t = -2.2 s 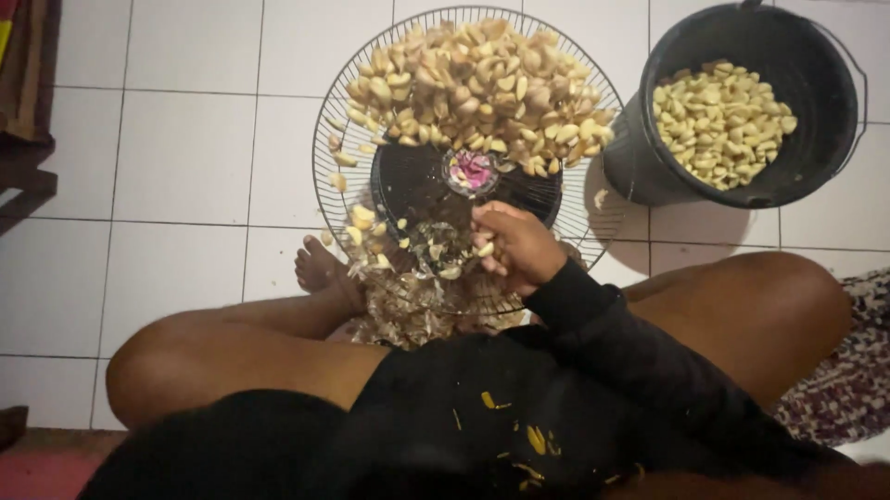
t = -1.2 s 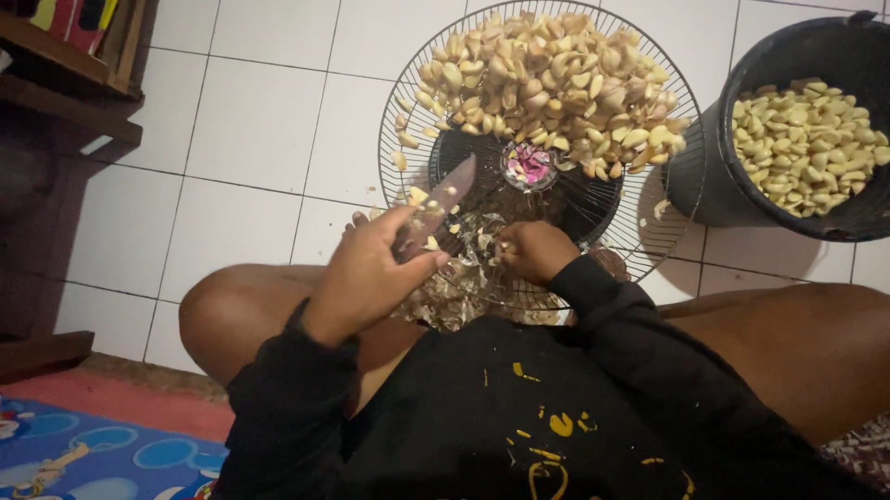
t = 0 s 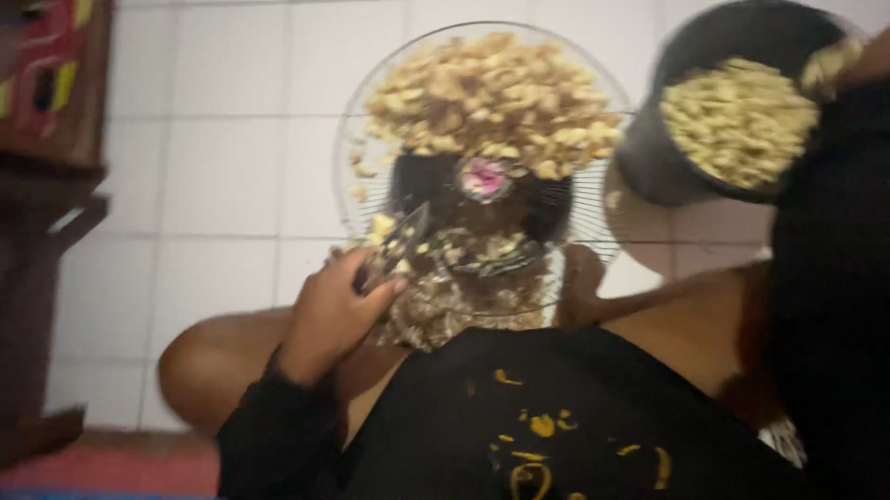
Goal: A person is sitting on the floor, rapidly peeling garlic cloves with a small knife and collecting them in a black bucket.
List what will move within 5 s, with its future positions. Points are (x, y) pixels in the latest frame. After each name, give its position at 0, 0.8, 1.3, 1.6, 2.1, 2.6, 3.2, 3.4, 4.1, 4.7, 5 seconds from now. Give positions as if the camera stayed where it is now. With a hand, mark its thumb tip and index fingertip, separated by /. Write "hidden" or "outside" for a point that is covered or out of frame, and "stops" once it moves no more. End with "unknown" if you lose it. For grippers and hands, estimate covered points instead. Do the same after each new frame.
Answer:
small kitchen knife: (392, 250) (353, 245) (355, 258) (356, 298) (342, 255) (417, 280) (415, 272) (420, 273) (401, 329) (407, 331) (370, 280)
left hand: (394, 288)/(373, 266) (362, 279)/(347, 250) (371, 292)/(365, 274) (344, 340)/(344, 300) (353, 289)/(338, 263) (404, 315)/(415, 253) (429, 305)/(407, 293) (414, 306)/(398, 301) (388, 358)/(384, 334) (382, 353)/(402, 304) (366, 323)/(356, 253)
right hand: (806, 86)/(793, 75) (436, 260)/(435, 255) (390, 265)/(390, 248) (396, 261)/(393, 253) (410, 261)/(411, 249) (442, 255)/(437, 247) (425, 315)/(403, 220) (439, 324)/(425, 276) (314, 170)/(321, 143) (372, 240)/(369, 222) (430, 221)/(425, 213)

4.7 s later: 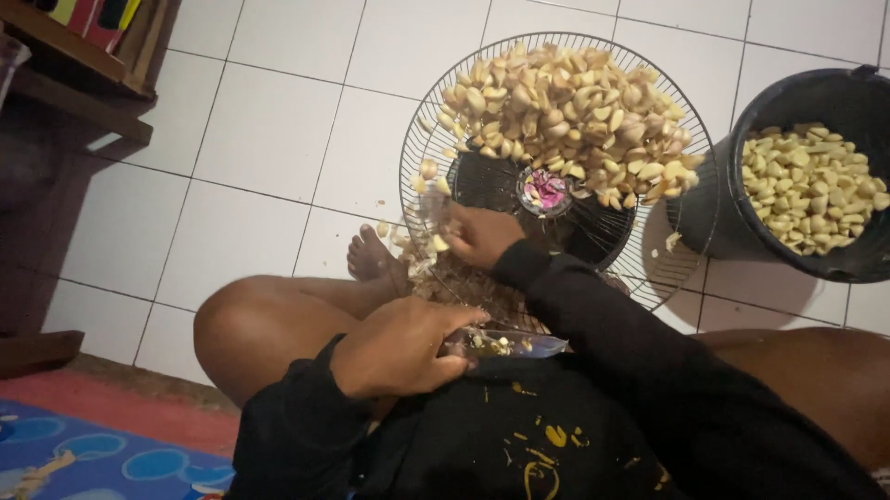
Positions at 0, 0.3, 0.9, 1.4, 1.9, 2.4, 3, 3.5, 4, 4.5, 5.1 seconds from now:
small kitchen knife: (487, 343) (469, 284) (535, 299) (518, 284) (559, 311) (539, 296) (555, 319) (555, 295) (552, 304) (521, 284) (541, 292)
handful of peeled garlic cloves: hidden hidden hidden hidden hidden (589, 283) (586, 283) (587, 285) (587, 286) (588, 288) (563, 299)
left hand: (459, 359)/(486, 314) (457, 327)/(458, 252) (516, 327)/(534, 266) (520, 310)/(495, 219) (545, 332)/(555, 248) (524, 318)/(541, 267) (544, 344)/(556, 255) (540, 322)/(553, 262) (538, 333)/(552, 277) (520, 319)/(517, 242) (520, 320)/(535, 268)
right hand: (450, 236)/(450, 217) (512, 233)/(508, 223) (547, 274)/(541, 256) (562, 278)/(544, 248) (565, 267)/(551, 250) (558, 277)/(552, 265) (565, 273)/(549, 265) (567, 276)/(551, 266) (571, 268)/(554, 258) (549, 290)/(544, 266) (568, 310)/(555, 264)

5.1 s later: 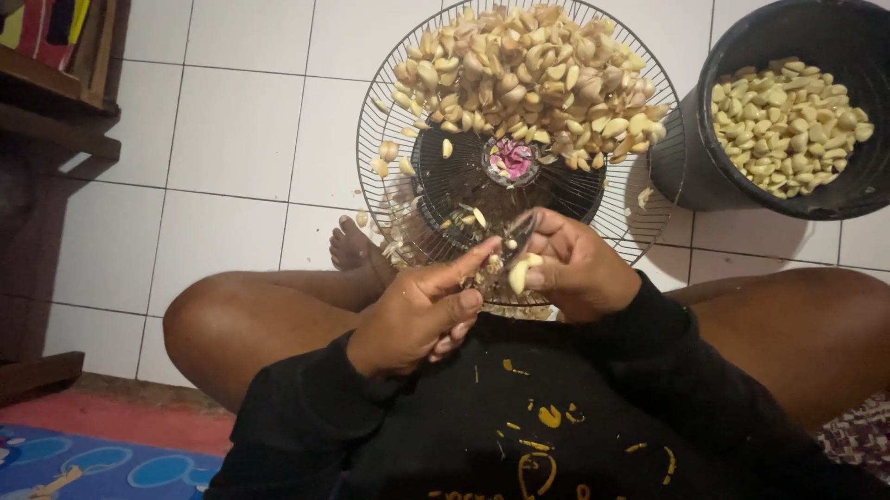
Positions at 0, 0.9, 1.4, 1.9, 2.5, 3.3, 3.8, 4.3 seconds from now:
small kitchen knife: (496, 264) (438, 269) (470, 253) (442, 235) (500, 276) (491, 262) (453, 238) (497, 273)
handful of peeled garlic cloves: (524, 269) hidden hidden hidden hidden (515, 264) (534, 248) hidden
left hand: (476, 293)/(491, 241) (442, 314)/(431, 264) (457, 273)/(464, 216) (454, 260)/(422, 190) (482, 310)/(497, 232) (482, 287)/(492, 234) (456, 269)/(461, 207) (480, 312)/(502, 242)
right hand: (528, 279)/(515, 236) (496, 223)/(491, 215) (505, 225)/(486, 228) (477, 238)/(477, 224) (511, 221)/(499, 236) (520, 228)/(508, 239) (504, 258)/(511, 238) (520, 263)/(530, 277)

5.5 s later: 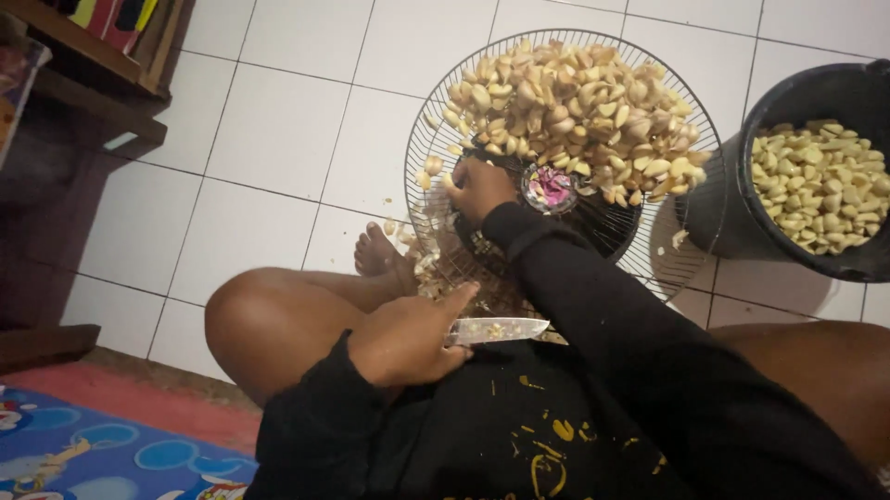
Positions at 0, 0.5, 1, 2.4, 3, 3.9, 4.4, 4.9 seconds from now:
small kitchen knife: (476, 331) (481, 257) (503, 245) (453, 217) (413, 214) (549, 285) (543, 282) (531, 255)
handful of peeled garlic cloves: hidden (552, 191) (530, 252) (518, 217) (541, 234) (589, 266) (585, 276) (584, 266)
pale garlic clove: (449, 182) (538, 172) hidden hidden hidden hidden hidden hidden
slender garlic clove: (493, 165) (493, 165) (493, 165) (511, 205) hidden hidden hidden hidden
plump pinkish garlic clove: (432, 164) (432, 164) (432, 164) (432, 164) (448, 174) (556, 256) hidden hidden
left hand: (459, 355)/(466, 284) (470, 295)/(451, 227) (491, 272)/(499, 217) (448, 246)/(436, 186) (417, 249)/(382, 190) (533, 316)/(548, 241) (531, 309)/(543, 249) (522, 288)/(522, 233)
right hand: (447, 190)/(459, 181) (547, 173)/(546, 167) (520, 203)/(498, 209) (507, 188)/(497, 191) (446, 179)/(446, 170) (557, 269)/(554, 239) (549, 275)/(558, 255) (568, 245)/(558, 235)

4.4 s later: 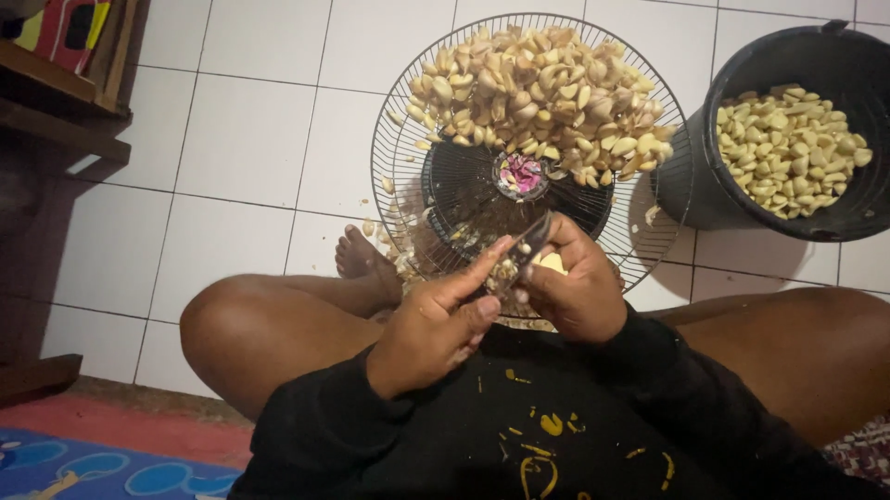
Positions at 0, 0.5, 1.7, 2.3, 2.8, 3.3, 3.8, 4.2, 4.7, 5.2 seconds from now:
small kitchen knife: (505, 272) (494, 247) (494, 262) (490, 263) (470, 258) (507, 276) (486, 263) (464, 266) (452, 322) (450, 277)
handful of peeled garlic cloves: (549, 262) (550, 253) (557, 254) (533, 245) (515, 252) (531, 246) (536, 251) (531, 243) (455, 177) (473, 212)
plump pinkish garlic clove: hidden hidden hidden (511, 250) (500, 265) hidden hidden hidden hidden hidden
left hand: (494, 301)/(504, 239) (487, 280)/(484, 225) (484, 297)/(494, 228) (475, 287)/(489, 229) (460, 273)/(481, 208) (496, 309)/(501, 241) (472, 290)/(479, 230) (454, 303)/(462, 235) (425, 343)/(429, 306) (440, 310)/(439, 233)
right hand: (513, 265)/(522, 244) (531, 233)/(522, 224) (516, 256)/(520, 251) (515, 239)/(516, 228) (506, 246)/(500, 239) (521, 255)/(507, 237) (511, 253)/(503, 238) (531, 244)/(504, 220) (427, 185)/(424, 171) (411, 182)/(409, 169)

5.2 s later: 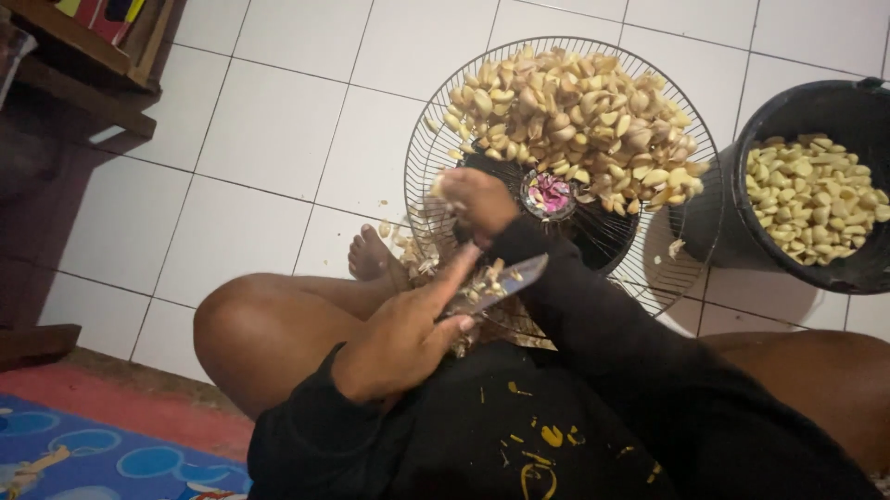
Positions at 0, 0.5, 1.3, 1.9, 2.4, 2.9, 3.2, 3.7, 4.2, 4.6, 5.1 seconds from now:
small kitchen knife: (481, 292) (516, 270) (514, 290) (528, 292) (530, 302) (543, 289) (507, 267) (509, 281) (532, 301) (529, 287) (498, 323)
handful of peeled garlic cloves: (501, 226) (534, 288) (560, 300) (546, 312) (565, 311) (557, 313) (563, 299) (556, 286) (590, 290) (578, 282) (602, 236)
left hand: (470, 325)/(473, 247) (501, 306)/(508, 245) (507, 316)/(492, 232) (516, 316)/(527, 263) (531, 326)/(505, 227) (533, 318)/(542, 259) (503, 297)/(499, 234) (505, 305)/(503, 247) (525, 338)/(528, 255) (512, 322)/(521, 263) (497, 352)/(488, 288)
right hand: (439, 189)/(437, 176) (511, 257)/(495, 241) (557, 270)/(539, 254) (538, 275)/(528, 270) (553, 275)/(537, 268) (548, 281)/(534, 265) (545, 280)/(534, 270) (531, 278)/(528, 275) (543, 299)/(547, 278) (550, 287)/(545, 267) (608, 190)/(593, 206)

